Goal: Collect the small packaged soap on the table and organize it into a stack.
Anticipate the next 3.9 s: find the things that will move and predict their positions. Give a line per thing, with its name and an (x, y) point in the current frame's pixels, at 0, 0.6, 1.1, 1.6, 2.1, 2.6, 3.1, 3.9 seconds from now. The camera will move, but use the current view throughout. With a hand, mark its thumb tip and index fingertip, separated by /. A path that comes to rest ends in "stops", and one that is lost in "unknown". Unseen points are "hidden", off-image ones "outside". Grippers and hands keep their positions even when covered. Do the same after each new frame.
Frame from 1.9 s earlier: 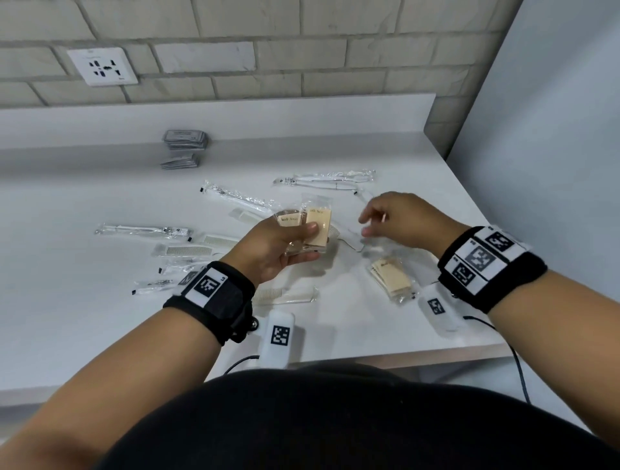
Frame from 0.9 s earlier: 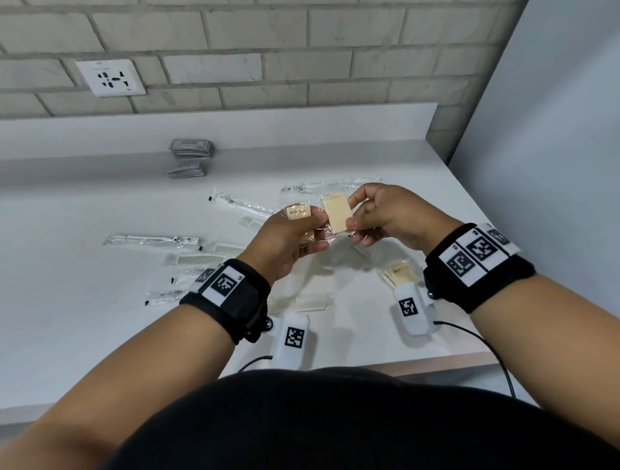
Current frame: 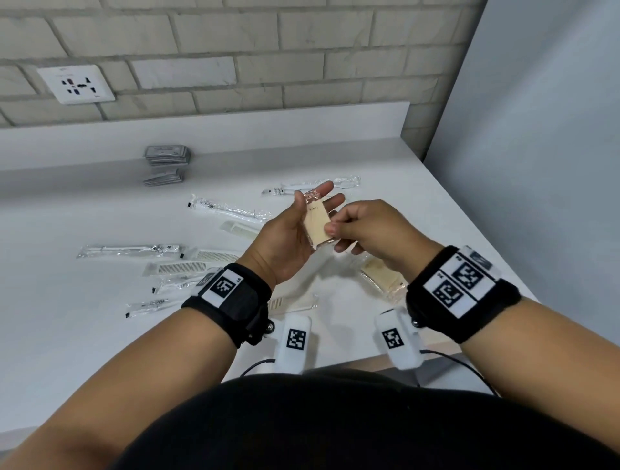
stack of packaged beige soaps: (383, 276) (383, 276) (383, 276) (373, 268) (377, 272) (382, 268) (381, 266) (377, 249)
small packaged beige soap: (316, 222) (331, 233) (382, 270) hidden hidden hidden hidden hidden
left hand: (298, 189)/(332, 187) (318, 219)/(319, 222) (372, 264)/(361, 273) (371, 291)/(364, 257) (368, 291)/(361, 259) (372, 280)/(365, 237) (365, 279)/(363, 245) (357, 253)/(356, 203)
right hand: (325, 229)/(328, 232) (340, 230)/(345, 234) (381, 258)/(406, 266) (374, 291)/(376, 257) (372, 294)/(383, 241) (384, 284)/(389, 236) (379, 276)/(374, 249) (364, 251)/(355, 228)

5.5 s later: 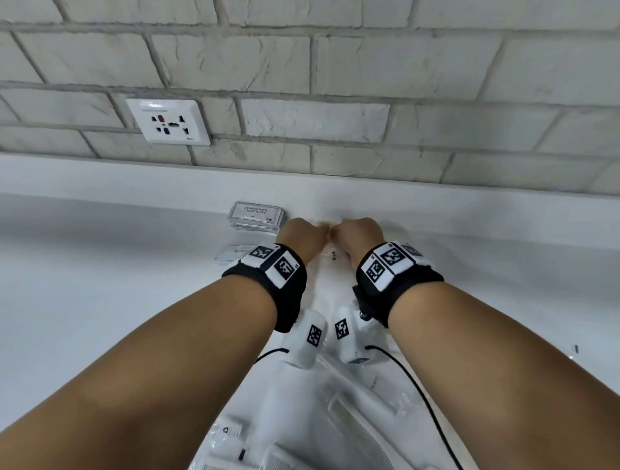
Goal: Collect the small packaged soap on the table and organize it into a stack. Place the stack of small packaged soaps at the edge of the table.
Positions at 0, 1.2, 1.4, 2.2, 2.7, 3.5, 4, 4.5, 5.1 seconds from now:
wrapped white toothbrush: hidden hidden hidden (340, 397) (243, 383) outside outside outside (500, 295)
wrapped white toothbrush: (345, 382) (345, 382) (345, 382) (436, 423) (429, 414) outside outside outside (619, 386)
wrapped white toothbrush: outside outside outside outside outside outside outside outside (611, 388)
wrapped white toothbrush: outside outside outside outside outside outside outside outside (517, 306)
wrapped white toothbrush: (608, 460) (608, 460) (608, 460) (608, 460) (608, 460) (608, 460) (608, 460) outside (577, 384)
left hand: (315, 218)/(319, 233) (305, 191)/(304, 213) (346, 212)/(342, 217) (294, 388)/(302, 379) (205, 410)/(213, 395) outside outside (523, 376)/(512, 352) (473, 322)/(454, 326)
right hand: (338, 228)/(339, 231) (346, 211)/(333, 227) (364, 260)/(363, 265) (503, 410)/(475, 396) (474, 425)/(466, 405) outside outside outside (611, 433)/(610, 410)

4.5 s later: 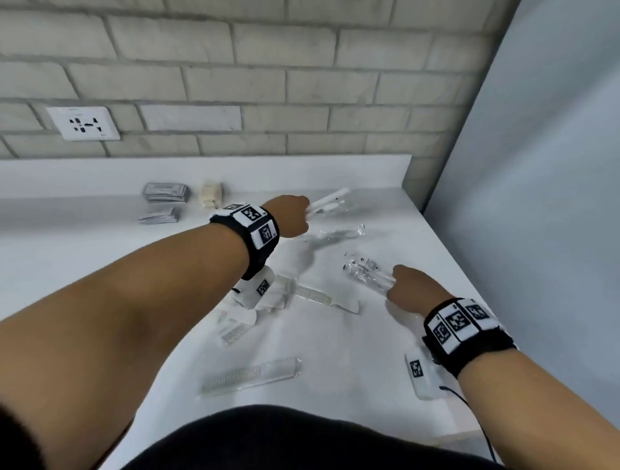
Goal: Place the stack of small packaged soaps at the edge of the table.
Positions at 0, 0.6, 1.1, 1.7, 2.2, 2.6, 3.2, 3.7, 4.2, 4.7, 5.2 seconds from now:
wrapped white toothbrush: (325, 201) (305, 198) (282, 204) (263, 207) (265, 207) (246, 225) (238, 217) (235, 210) (233, 216) (232, 204) (228, 199)
wrapped white toothbrush: (372, 271) (351, 225) (302, 206) (290, 207) (294, 205) (289, 203) (273, 216) (271, 214) (260, 223) (255, 214) (248, 209)
wrapped white toothbrush: (366, 276) (346, 227) hidden hidden hidden hidden hidden (289, 199) stops
wrapped white toothbrush: (327, 207) (309, 205) hidden hidden hidden hidden hidden hidden hidden hidden hidden
wrapped white toothbrush: (378, 281) (360, 242) hidden hidden hidden hidden hidden hidden hidden hidden hidden
left hand: (303, 223)/(301, 216) (301, 223)/(293, 227) (286, 198)/(281, 206) (255, 217)/(271, 210) (258, 215)/(258, 217) (249, 237)/(254, 232) (254, 237)/(239, 215) (229, 228)/(231, 218) (235, 226)/(240, 213) (241, 230)/(245, 208) (239, 234)/(239, 204)
right hand: (397, 290)/(398, 285) (355, 250)/(357, 242) (319, 205)/(333, 194) (308, 218)/(295, 222) (300, 233)/(292, 226) (290, 230)/(299, 220) (288, 223)/(283, 225) (279, 232)/(282, 220) (267, 218)/(272, 210) (257, 227)/(255, 216) (252, 223)/(253, 205)

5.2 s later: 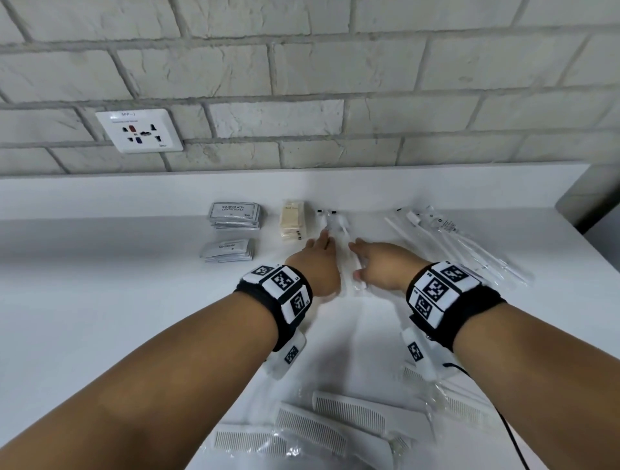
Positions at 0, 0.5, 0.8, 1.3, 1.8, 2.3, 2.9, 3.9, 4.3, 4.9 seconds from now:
wrapped white toothbrush: (349, 250) (344, 233) stops
wrapped white toothbrush: (407, 239) (403, 231) (373, 231) (369, 258) (359, 248) (380, 235) stops
wrapped white toothbrush: hidden hidden hidden hidden hidden (419, 224) (380, 244) (377, 232) stops
wrapped white toothbrush: hidden hidden hidden hidden hidden hidden hidden (443, 255) (406, 246) (408, 233)
left hand: (333, 282)/(329, 236) (365, 282)/(358, 244) (361, 279)/(353, 247) (353, 275)/(350, 245) (351, 270)/(343, 236) (353, 272)/(344, 235) (363, 275)/(357, 236) (393, 294)/(387, 243) (391, 294)/(382, 249) (413, 305)/(407, 259)
right hand: (354, 270)/(349, 238) (420, 252)/(418, 226) (412, 238)/(402, 240) (390, 259)/(380, 239) (366, 254)/(351, 232) (411, 242)/(406, 229) (388, 254)/(390, 260) (429, 269)/(433, 264) (391, 256)/(389, 237) (481, 269)/(491, 260)

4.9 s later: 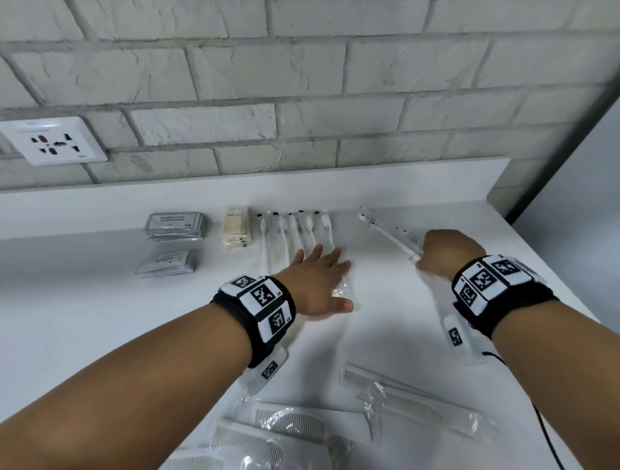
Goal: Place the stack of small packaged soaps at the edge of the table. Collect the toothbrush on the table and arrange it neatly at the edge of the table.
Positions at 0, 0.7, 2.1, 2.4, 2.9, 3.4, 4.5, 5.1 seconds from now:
wrapped white toothbrush: (264, 244) (264, 244) (264, 244) (264, 244) (264, 244) (264, 244) (278, 230) (278, 232)
wrapped white toothbrush: (285, 242) (285, 242) (285, 242) (285, 242) (285, 242) (285, 242) (292, 226) (294, 229)
wrapped white toothbrush: (332, 242) (332, 242) (332, 242) (332, 242) (332, 242) (332, 242) (332, 242) (332, 225)
wrapped white toothbrush: (392, 237) (387, 251) (344, 237) (344, 237) (344, 237) (344, 237) (342, 229) (352, 229)
wrapped white toothbrush: (412, 238) (412, 238) (412, 238) (433, 247) (378, 241) (362, 247) (354, 224) (366, 222)
left hand: (354, 304)/(350, 259) (353, 305)/(347, 259) (364, 297)/(356, 243) (374, 304)/(363, 261) (373, 306)/(362, 261) (365, 300)/(357, 253) (326, 277)/(304, 242) (334, 283)/(311, 238)
right hand: (419, 263)/(429, 254) (396, 236)/(403, 239) (369, 243)/(362, 230) (443, 268)/(456, 259) (372, 255)/(388, 236) (385, 246)/(367, 228) (340, 274)/(336, 240) (317, 261)/(305, 237)

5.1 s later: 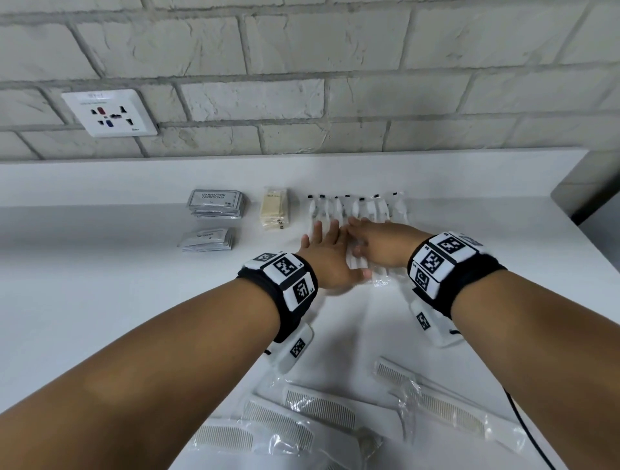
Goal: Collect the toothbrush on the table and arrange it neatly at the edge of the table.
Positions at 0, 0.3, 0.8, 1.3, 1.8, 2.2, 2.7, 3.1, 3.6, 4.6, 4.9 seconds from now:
wrapped white toothbrush: (356, 214) (360, 240) stops
wrapped white toothbrush: (372, 213) (376, 230) stops
wrapped white comb: hidden hidden outside outside outside outside outside outside outside (474, 338) (501, 265)
wrapped white comb: (449, 405) (449, 405) (449, 405) (436, 398) (424, 391) (414, 386) (429, 409) (422, 398) (413, 385) (565, 347) (546, 260)
wrapped white comb: (343, 412) (343, 412) (343, 412) (328, 415) (328, 378) (427, 365) (443, 360) (429, 361) (412, 362) (582, 342) (560, 243)
wrapped white comb: (300, 428) (300, 428) (300, 428) (298, 435) (315, 427) (254, 364) (262, 404) outside outside (479, 303) (493, 244)
wrapped white comb: (231, 435) (231, 435) (231, 435) (231, 435) (231, 435) (231, 435) (265, 422) outside outside (477, 321) (498, 255)
wrapped white comb: hidden hidden outside outside outside outside outside outside (430, 456) (615, 380) (586, 252)
left hand: (372, 273)/(349, 224) (369, 265)/(344, 220) (272, 395)/(272, 358) (286, 456)/(288, 410) (289, 436)/(274, 424) (242, 403)/(241, 379) (237, 436)/(219, 425) outside outside (496, 340)/(452, 288) (519, 256)/(479, 239)
right hand: (355, 248)/(344, 223) (368, 233)/(357, 207) (419, 415)/(404, 387) (352, 437)/(338, 387) (357, 393)/(370, 387) (438, 431)/(452, 396) (452, 402)/(458, 396) (356, 469)/(342, 424) (417, 402)/(437, 383) (553, 356)/(558, 350) (544, 268)/(550, 268)

